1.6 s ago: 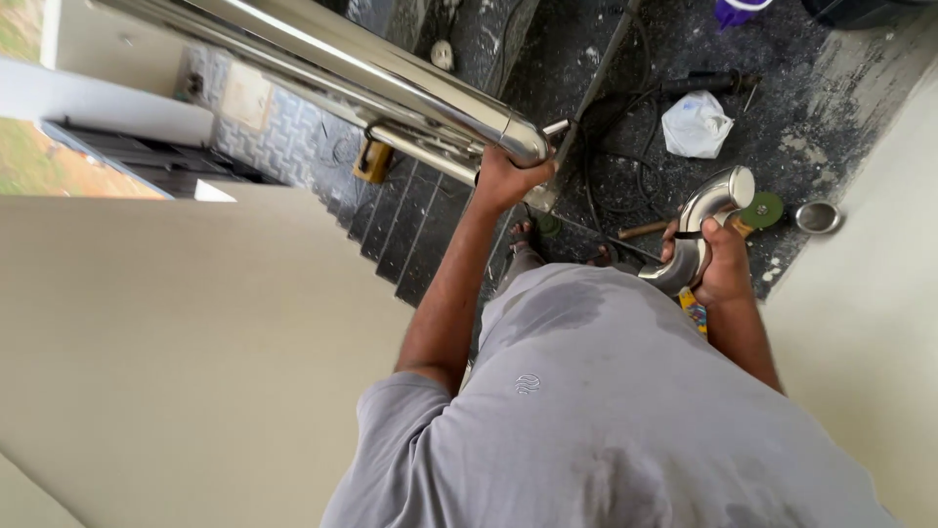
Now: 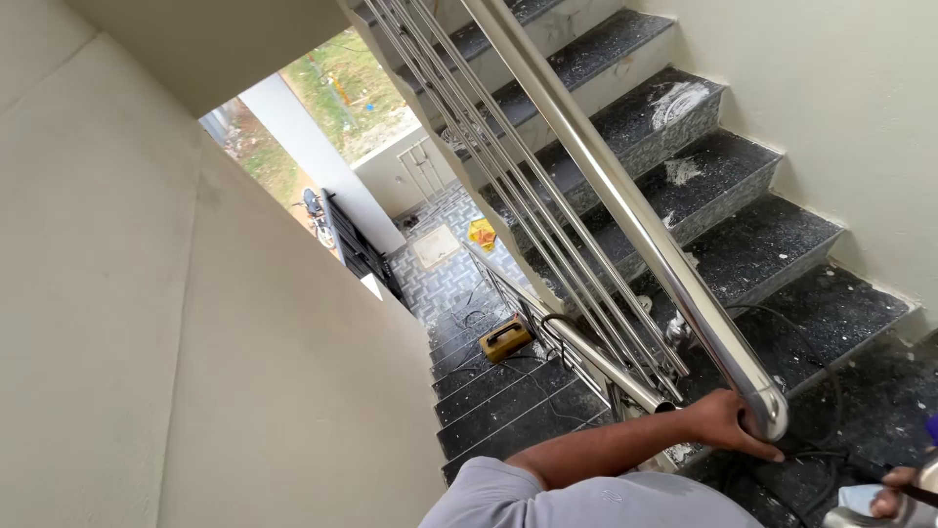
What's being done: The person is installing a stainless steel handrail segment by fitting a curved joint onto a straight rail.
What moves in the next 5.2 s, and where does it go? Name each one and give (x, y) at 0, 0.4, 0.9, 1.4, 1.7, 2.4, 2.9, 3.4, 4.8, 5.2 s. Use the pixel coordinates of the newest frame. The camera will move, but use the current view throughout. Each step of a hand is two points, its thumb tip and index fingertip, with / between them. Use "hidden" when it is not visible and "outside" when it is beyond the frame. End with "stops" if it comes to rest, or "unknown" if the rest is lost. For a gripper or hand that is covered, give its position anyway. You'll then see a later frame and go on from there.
curved stainless steel elbow pipe: (923, 484) (908, 460) (925, 481) outside outside (733, 311) (742, 330) outside outside outside
curved stainless steel elbow pipe: (857, 519) (854, 519) outside outside outside (807, 472) (746, 389) outside outside outside
left hand: (773, 461)/(768, 422) (758, 442)/(746, 404) (773, 433)/(762, 389) (778, 460)/(763, 426) (758, 463)/(744, 436) (696, 468)/(678, 391) (695, 470)/(681, 459) (750, 456)/(739, 441) (807, 505)/(788, 469) (760, 454)/(739, 419)
right hand: (931, 484)/(868, 470) (908, 471)/(848, 470) outside/(877, 500) outside outside (731, 344)/(737, 297) (731, 357)/(735, 324) outside outside outside

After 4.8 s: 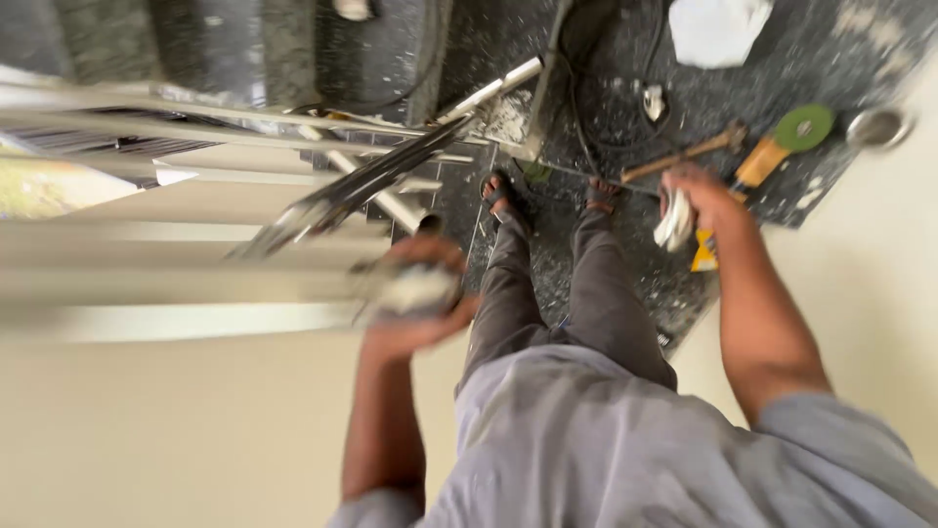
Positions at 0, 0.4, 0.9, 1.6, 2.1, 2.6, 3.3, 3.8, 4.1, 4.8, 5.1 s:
curved stainless steel elbow pipe: (677, 213) (593, 255) (426, 301) (442, 217) (370, 200) (384, 237) (400, 279) (401, 277) (400, 270) (408, 258) (406, 260)
curved stainless steel elbow pipe: (670, 236) (605, 292) (432, 353) (443, 279) (402, 295) (422, 251) (413, 264) (403, 253) (402, 255) (424, 261) (393, 256)
left hand: (475, 303)/(452, 261) (422, 267)/(400, 214) (434, 264)/(421, 215) (427, 288)/(399, 170) (441, 270)/(434, 169) (455, 236)/(466, 175) (434, 294)/(420, 243) (434, 264)/(393, 233) (434, 264)/(389, 231) (426, 270)/(414, 218) (422, 272)/(401, 211)
right hand: (665, 175)/(667, 172) (590, 250)/(582, 228) (413, 336)/(430, 260) (430, 228)/(465, 167) (368, 229)/(374, 144) (327, 275)/(303, 211) (371, 260)/(362, 226) (366, 258)/(362, 222) (366, 256)/(368, 219) (366, 244)/(378, 211) (362, 247)/(375, 217)

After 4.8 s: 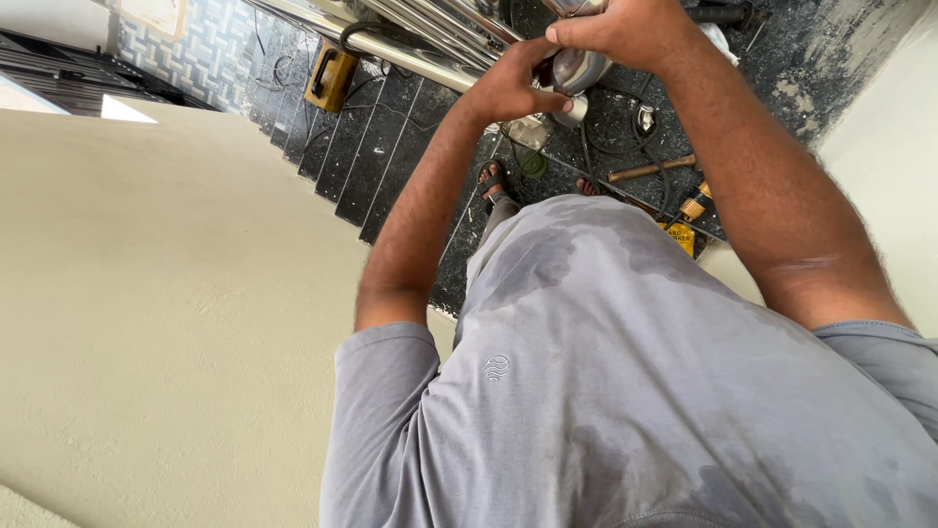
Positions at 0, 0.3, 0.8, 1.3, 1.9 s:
curved stainless steel elbow pipe: (582, 67) (583, 67) (578, 69) (582, 73) (595, 53)
curved stainless steel elbow pipe: (564, 103) (540, 89) (563, 177) (547, 95) (558, 78)
left hand: (567, 109)/(571, 54) (570, 105)/(564, 42) (558, 203)/(577, 156) (567, 121)/(556, 57) (563, 117)/(558, 51)
right hand: (557, 38)/(569, 14) (556, 36)/(567, 17) (550, 39)/(566, 14) (563, 49)/(574, 23) (571, 87)/outside

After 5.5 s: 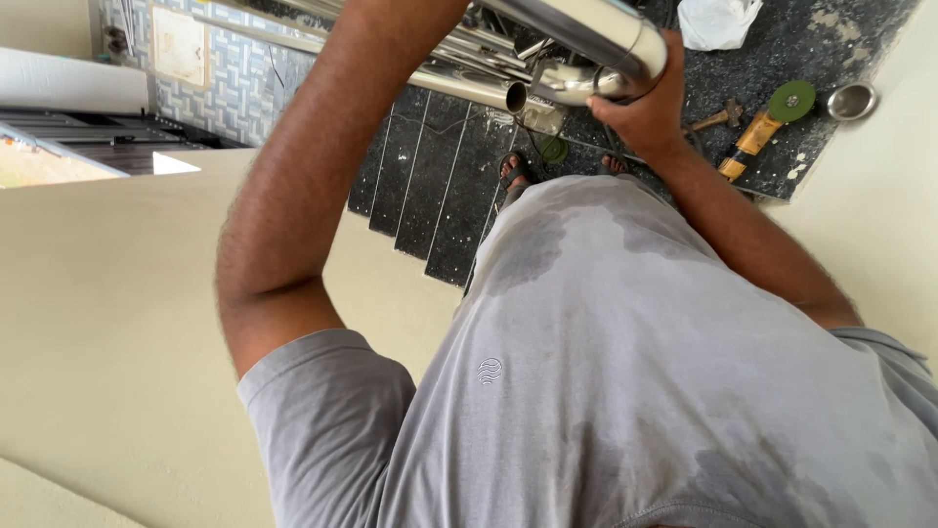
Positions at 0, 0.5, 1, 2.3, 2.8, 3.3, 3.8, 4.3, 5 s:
curved stainless steel elbow pipe: (621, 84) (622, 93) (623, 96) (638, 93) (643, 90) (660, 80) (661, 73) (644, 83) (635, 86)
curved stainless steel elbow pipe: (566, 84) (565, 92) (570, 91) (580, 84) (579, 86) (586, 84) (588, 77) (576, 91) (578, 116)
right hand: (592, 101)/(639, 44) (592, 106)/(640, 50) (595, 105)/(644, 52) (608, 101)/(657, 45) (620, 116)/(660, 40) (631, 105)/(662, 25) (633, 101)/(669, 21) (621, 114)/(615, 66) (617, 117)/(611, 71)

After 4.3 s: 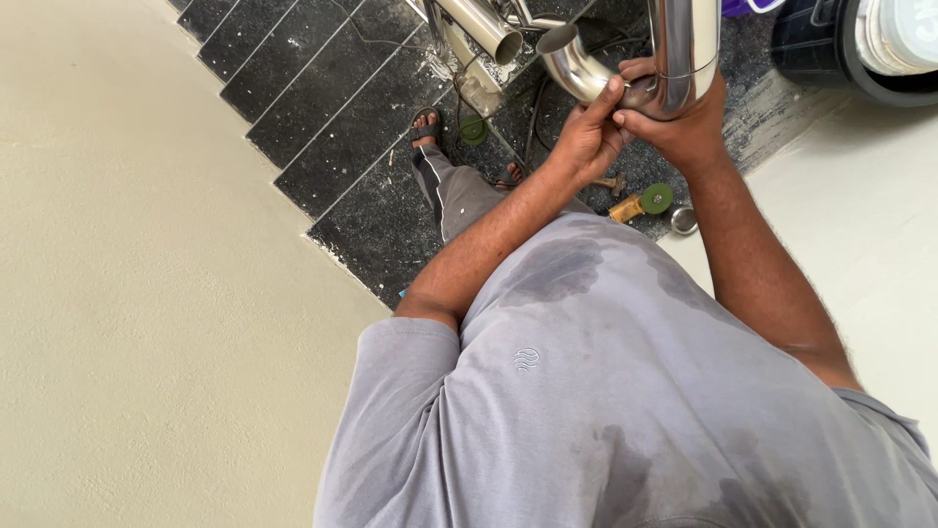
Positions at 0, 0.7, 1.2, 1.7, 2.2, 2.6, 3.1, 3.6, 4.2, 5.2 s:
curved stainless steel elbow pipe: (648, 97) (640, 94) (639, 90) (639, 89) (638, 89) (640, 87) (644, 87) (651, 88) (623, 42) (622, 26)
curved stainless steel elbow pipe: (577, 69) (559, 96) (561, 99) (559, 98) (565, 87) (557, 96) (553, 99) (559, 118) (548, 100) (541, 73)
left hand: (611, 82)/(630, 79) (599, 93)/(612, 95) (596, 88)/(609, 96) (590, 95)/(599, 97) (602, 97)/(606, 93) (584, 95)/(587, 92) (575, 100)/(588, 96) (596, 131)/(589, 95) (587, 100)/(573, 76) (584, 60)/(581, 63)
right hand: (613, 113)/(635, 65) (609, 114)/(630, 68) (609, 115)/(636, 61) (608, 113)/(634, 61) (608, 119)/(632, 68) (610, 108)/(642, 56) (642, 67)/(644, 41) (648, 60)/(647, 40) (598, 39)/(617, 7) (594, 44)/outside

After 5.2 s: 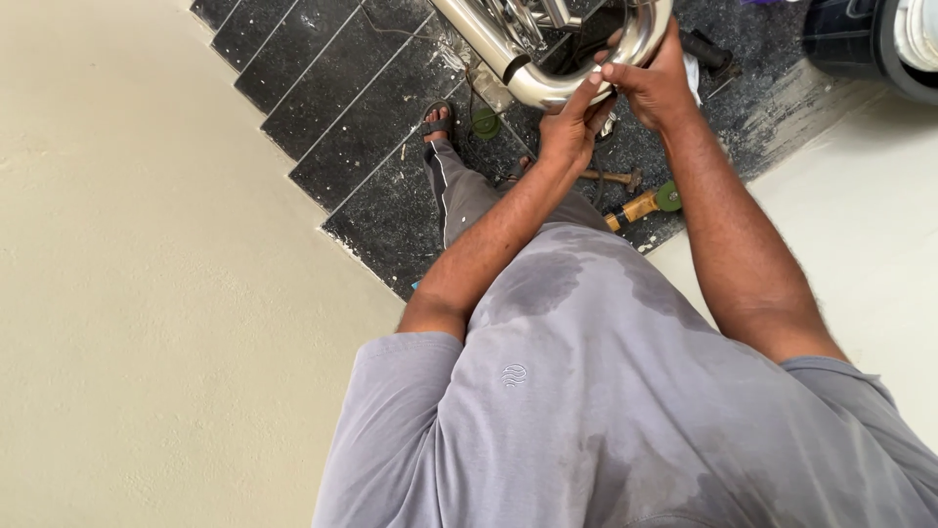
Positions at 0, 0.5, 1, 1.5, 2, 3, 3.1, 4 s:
curved stainless steel elbow pipe: (633, 47) (629, 54) (631, 59) (634, 58) (642, 57) (619, 38) (614, 35) (566, 24)
curved stainless steel elbow pipe: (548, 92) (549, 100) (550, 108) (554, 107) (569, 95) (551, 81) (548, 78) (516, 54)
left hand: (593, 80)/(591, 79) (580, 80)/(584, 87) (584, 86)/(596, 89) (586, 86)/(598, 93) (539, 116)/(502, 79) (521, 77)/(535, 58) (521, 82)/(530, 59) (507, 80)/(515, 37)
right hand: (603, 67)/(640, 3) (607, 84)/(638, 6) (607, 95)/(634, 17) (603, 92)/(614, 37) (611, 84)/(628, 28) (591, 59)/outside (588, 43)/outside outside

